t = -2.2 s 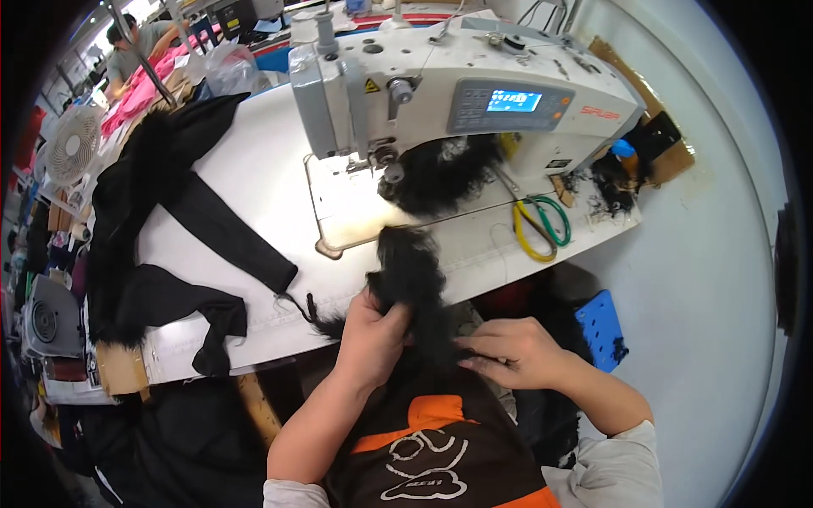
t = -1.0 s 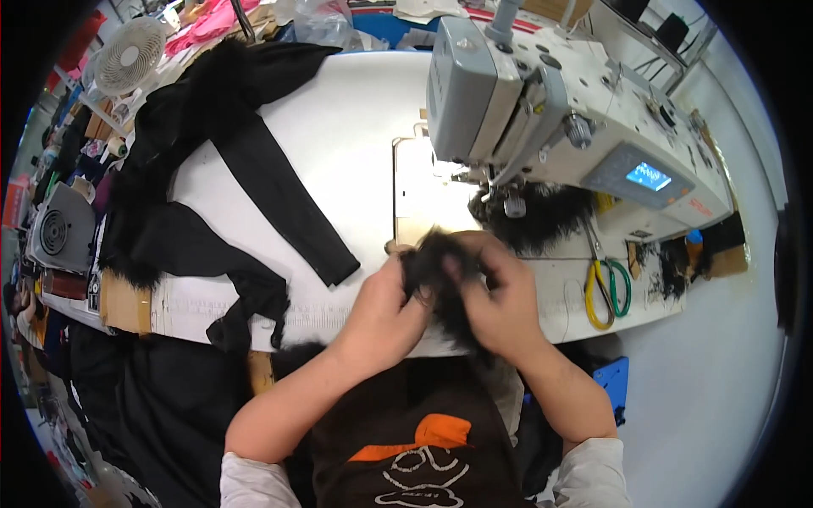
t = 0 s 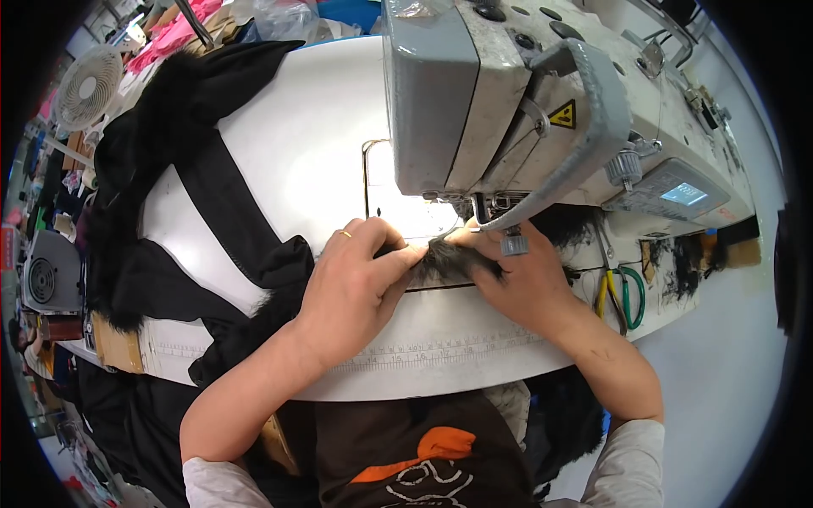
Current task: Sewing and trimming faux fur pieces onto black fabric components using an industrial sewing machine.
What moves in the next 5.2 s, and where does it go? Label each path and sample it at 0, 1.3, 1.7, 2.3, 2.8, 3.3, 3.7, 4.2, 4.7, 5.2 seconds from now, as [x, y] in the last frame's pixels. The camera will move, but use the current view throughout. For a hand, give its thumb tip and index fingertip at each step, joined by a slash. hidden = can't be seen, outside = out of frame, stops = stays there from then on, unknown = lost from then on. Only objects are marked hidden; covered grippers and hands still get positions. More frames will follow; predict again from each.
black faux fur strip: [438, 262] [441, 264] [435, 259] [435, 235] [437, 238] [445, 236] [437, 233] [432, 244] [432, 250] [437, 233]
left hand: [400, 273]/[421, 248] [413, 268]/[423, 253] [407, 264]/[409, 253] [404, 233]/[397, 215] [407, 227]/[397, 216] [403, 226]/[395, 216] [405, 228]/[394, 219] [410, 243]/[402, 229] [414, 247]/[409, 239] [411, 230]/[397, 217]
right hand: [472, 266]/[457, 240] [454, 274]/[450, 255] [453, 262]/[448, 249] [456, 244]/[462, 212] [459, 244]/[467, 227] [468, 250]/[476, 224] [465, 229]/[462, 206] [456, 247]/[453, 231] [449, 258]/[449, 237] [468, 253]/[471, 234]

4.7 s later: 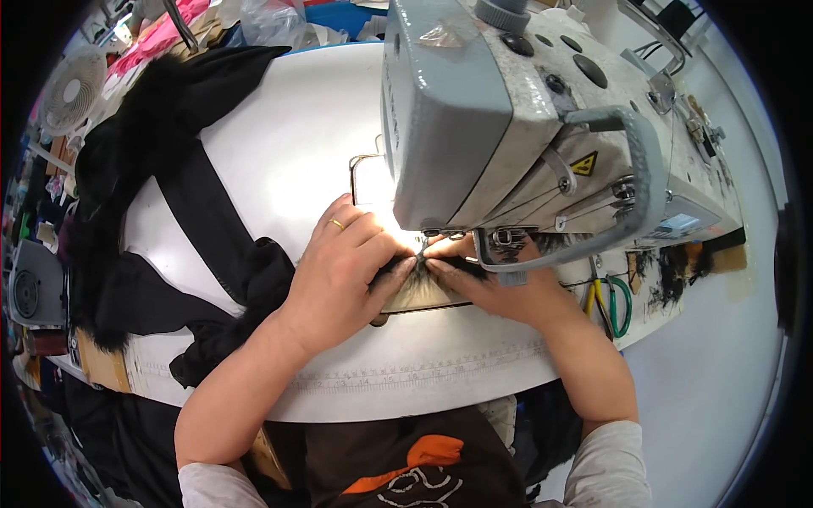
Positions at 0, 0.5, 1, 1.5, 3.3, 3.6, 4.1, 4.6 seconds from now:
yellow and green handled scissors: [603, 290] [603, 290] [603, 290] [603, 290] [594, 290] [587, 398] [584, 404] [584, 394]
black faux fur strip: [420, 268] [424, 248] [425, 245] [432, 231] [471, 381] [480, 377] [500, 389] [484, 368]
left hand: [403, 266]/[398, 258] [400, 248]/[385, 235] [403, 239]/[393, 232] [401, 234]/[392, 223] [474, 386]/[467, 383] [489, 382]/[482, 374] [499, 394]/[505, 379] [473, 375]/[485, 362]
right hand: [438, 275]/[437, 254] [454, 266]/[457, 246] [462, 248]/[449, 229] [451, 245]/[452, 210] [596, 319]/[611, 281] [568, 421]/[575, 383] [566, 412]/[557, 401] [563, 400]/[556, 390]

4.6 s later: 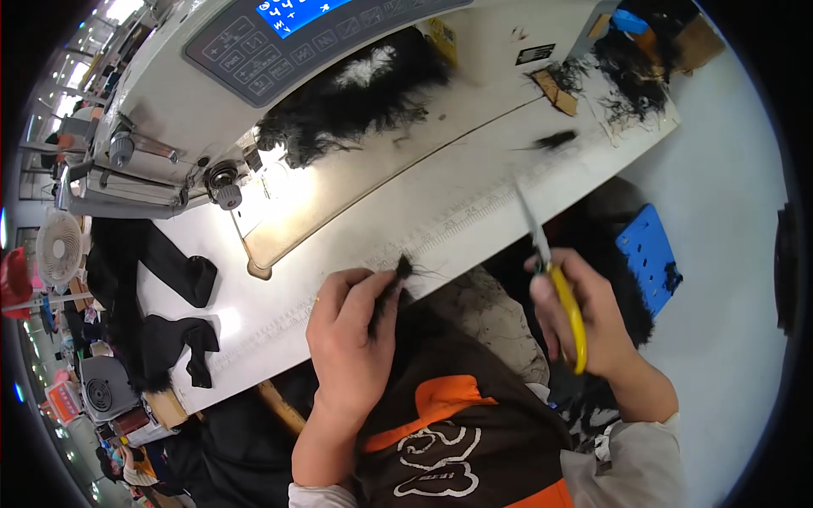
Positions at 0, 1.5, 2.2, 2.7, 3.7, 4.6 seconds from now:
yellow and green handled scissors: [550, 272] [476, 341] [475, 338] [524, 321] [536, 317] [547, 246]
black faux fur strip: [395, 279] [413, 274] [414, 276] [356, 313] [343, 311] [352, 266]
left hand: [391, 291]/[386, 273] [395, 284]/[396, 265] [394, 288]/[391, 263] [266, 377]/[261, 362] [259, 371]/[246, 354] [246, 260]/[254, 253]
right hand: [524, 287]/[527, 276] [466, 382]/[488, 331] [464, 371]/[483, 332] [502, 322]/[518, 306] [511, 316]/[532, 304] [539, 229]/[528, 217]

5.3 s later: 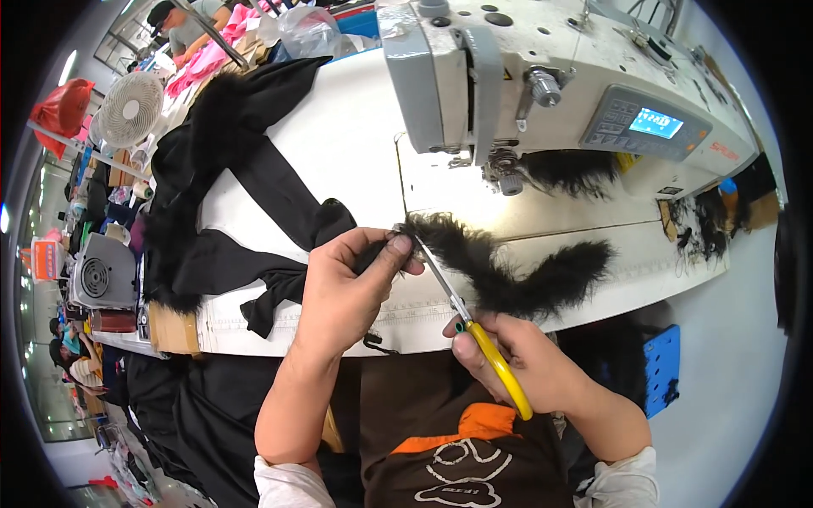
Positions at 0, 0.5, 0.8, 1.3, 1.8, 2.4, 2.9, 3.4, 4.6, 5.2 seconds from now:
yellow and green handled scissors: [473, 330] [452, 300] [557, 363] [688, 289] [700, 235] [686, 222] stops
black faux fur strip: [511, 290] [505, 270] [498, 291] [498, 291] [498, 291] [472, 298] [466, 272] [473, 277] [473, 288] [477, 286]
left hand: [407, 237]/[406, 242] [393, 227]/[398, 230] [335, 247]/[335, 236] [413, 373]/[417, 357] [415, 269]/[378, 284] [424, 244]/[419, 228] [428, 227]/[445, 208] [437, 235]/[444, 212] [442, 221]/[435, 214] [439, 229]/[437, 220]
right hand: [450, 345]/[452, 342] [426, 304]/[443, 313] [520, 376]/[516, 372] [668, 279]/[683, 276] [699, 233]/[708, 237] [513, 237]/[507, 222] [501, 223]/[490, 211] [479, 222]/[480, 211] [476, 234]/[473, 221] [473, 224]/[473, 213]

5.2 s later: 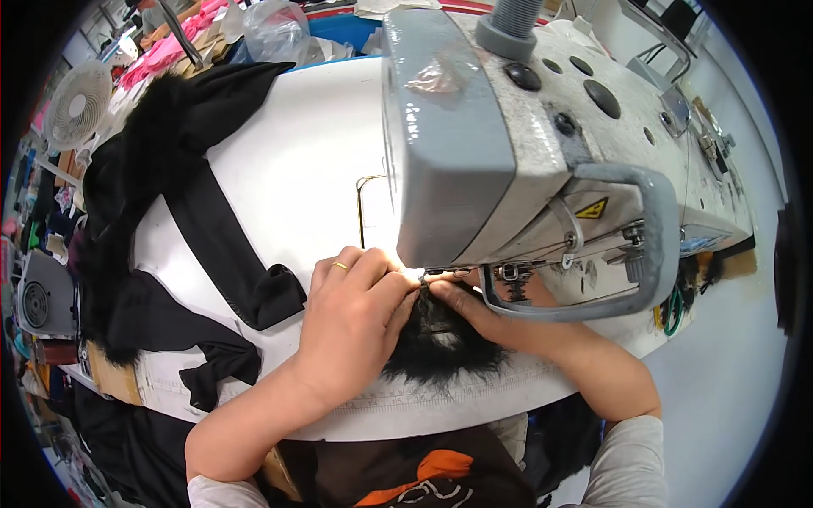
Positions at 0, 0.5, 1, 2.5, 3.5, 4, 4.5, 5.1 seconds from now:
black faux fur strip: [442, 359] [439, 360] [430, 339] [445, 321] [432, 366] [440, 385] [651, 288] [640, 303]
black faux fur strip: [562, 250] [562, 250] [562, 250] [562, 250] [562, 250] [562, 250] [536, 243] [499, 291]
left hand: [405, 300]/[403, 291] [405, 299]/[402, 289] [397, 289]/[404, 263] [401, 258]/[395, 253] [403, 312]/[405, 297] [414, 336]/[421, 322] [472, 269]/[463, 257] [318, 374]/[342, 375]
right hand: [442, 292]/[443, 276] [447, 294]/[449, 286] [461, 287]/[449, 264] [465, 267]/[468, 252] [444, 309]/[443, 289] [464, 353]/[455, 319] [605, 298]/[618, 274] [538, 211]/[533, 199]

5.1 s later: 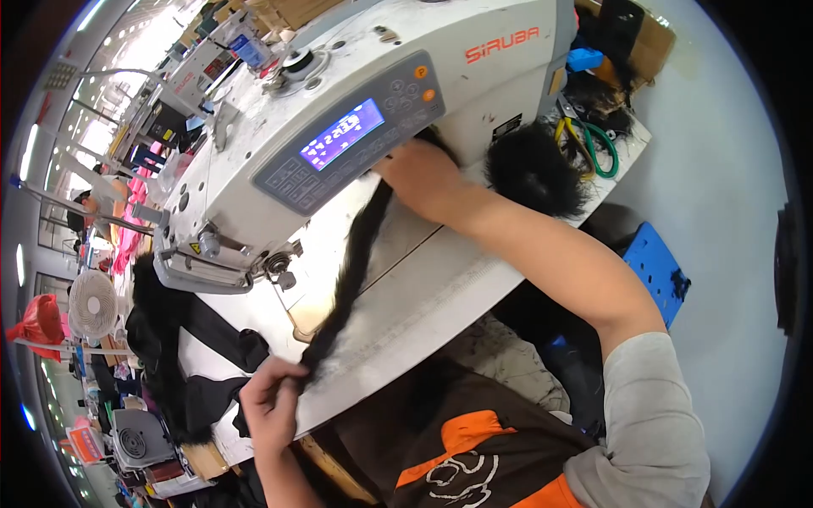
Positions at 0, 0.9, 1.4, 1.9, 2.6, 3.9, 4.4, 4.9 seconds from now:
black faux fur strip: [353, 267] [338, 370] [359, 345] [364, 338] [354, 346] [352, 353] [360, 331] [368, 321]
left hand: [290, 381]/[300, 375] [296, 353]/[295, 341] [322, 319]/[323, 298] [329, 327]/[324, 299] [332, 329]/[327, 317] [327, 315]/[319, 308] [320, 302]/[311, 294] [323, 296]/[309, 296]
right hand: [390, 178]/[383, 173] [365, 308]/[344, 300] [379, 289]/[350, 284] [372, 279]/[344, 273] [346, 310]/[326, 298] [348, 308]/[341, 296] [350, 279]/[359, 264] [365, 271]/[366, 256]

